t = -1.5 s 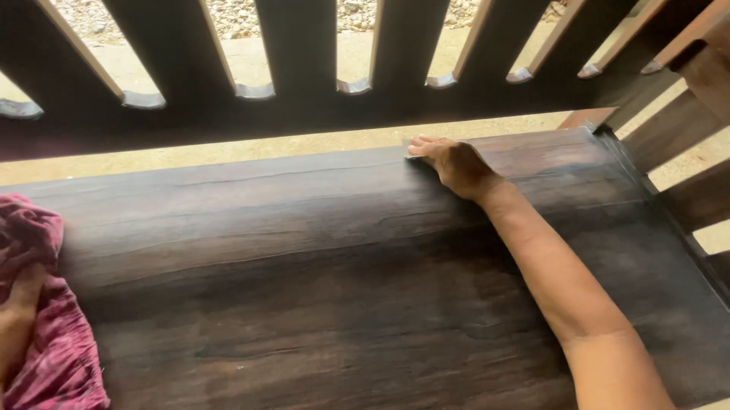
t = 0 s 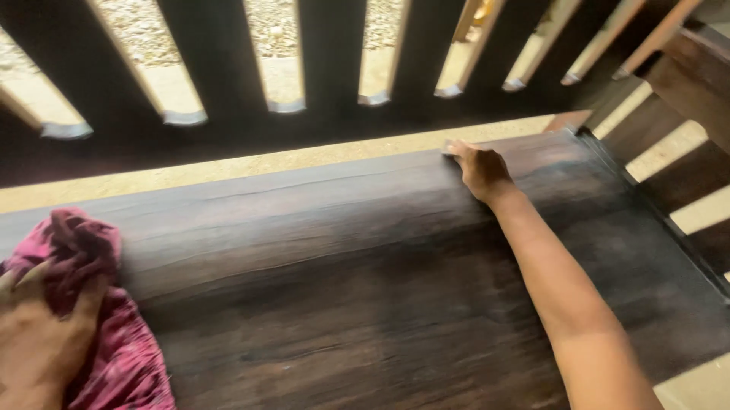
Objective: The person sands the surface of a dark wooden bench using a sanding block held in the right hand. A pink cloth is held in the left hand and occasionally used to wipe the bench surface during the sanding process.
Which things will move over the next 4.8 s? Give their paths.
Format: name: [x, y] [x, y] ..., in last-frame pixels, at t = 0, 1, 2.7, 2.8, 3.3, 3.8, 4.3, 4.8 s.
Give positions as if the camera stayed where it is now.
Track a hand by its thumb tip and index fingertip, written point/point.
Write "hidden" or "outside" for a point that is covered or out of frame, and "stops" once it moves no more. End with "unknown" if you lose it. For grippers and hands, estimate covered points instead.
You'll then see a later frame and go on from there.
pink patterned cloth: [105, 310] [18, 361] hidden [36, 328] [20, 355] outside [27, 328] [42, 340]
small sanding block: [456, 155] [258, 183] [293, 193] [322, 189] [276, 196] [330, 188] [192, 206] [263, 192]
left hand: [91, 281]/[56, 274] [29, 324]/outside unknown
right hand: [443, 151]/[440, 152] [267, 178]/[263, 176] [318, 186]/[304, 186] [346, 187]/[325, 186] [301, 192]/[283, 186] [340, 192]/[317, 188] [223, 203]/[201, 195] [277, 192]/[257, 185]

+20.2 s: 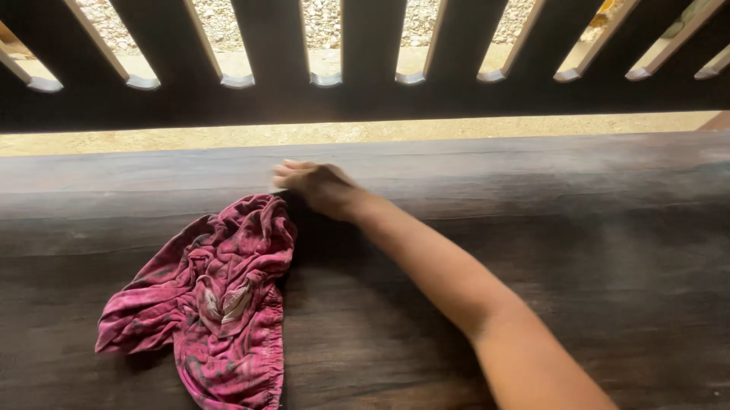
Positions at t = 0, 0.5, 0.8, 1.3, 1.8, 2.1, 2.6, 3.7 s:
pink patterned cloth: [219, 298] [219, 298] [219, 298] [325, 173] [544, 191] [189, 240] [110, 251] [233, 278]
small sanding block: [284, 181] [361, 158] [294, 158] [594, 165] [610, 165] [491, 154] [503, 147] [554, 162]
right hand: [309, 181]/[290, 177] [370, 158]/[370, 166] [310, 162]/[299, 158] [593, 175]/[585, 164] [608, 169]/[600, 157] [482, 153]/[480, 169] [496, 149]/[482, 153] [524, 152]/[518, 155]

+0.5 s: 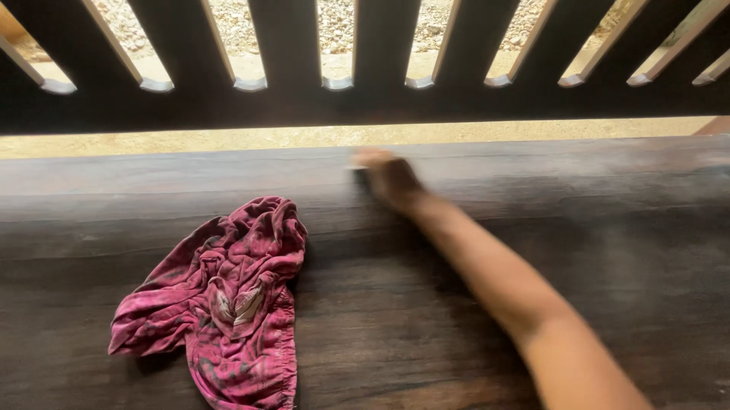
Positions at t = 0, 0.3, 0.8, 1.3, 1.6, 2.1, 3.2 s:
pink patterned cloth: [230, 302] [230, 302] [328, 177] [541, 196] [191, 243] [111, 253] [237, 279]
small sanding block: [362, 163] [295, 162] [590, 172] [605, 172] [489, 160] [501, 153] [551, 169]
right hand: [371, 163]/[371, 171] [311, 166]/[301, 162] [589, 182]/[582, 170] [604, 176]/[596, 164] [481, 159]/[479, 175] [494, 155]/[480, 159] [522, 159]/[515, 161]

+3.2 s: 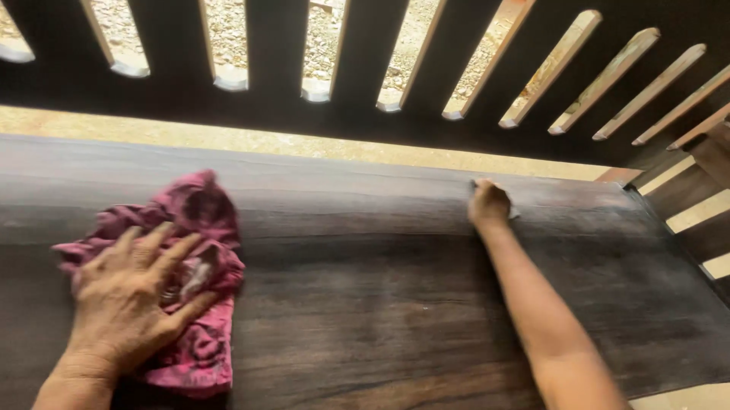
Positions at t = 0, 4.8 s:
small sanding block: [490, 196] [495, 182]
right hand: [466, 185]/[461, 187] [491, 185]/[487, 190]

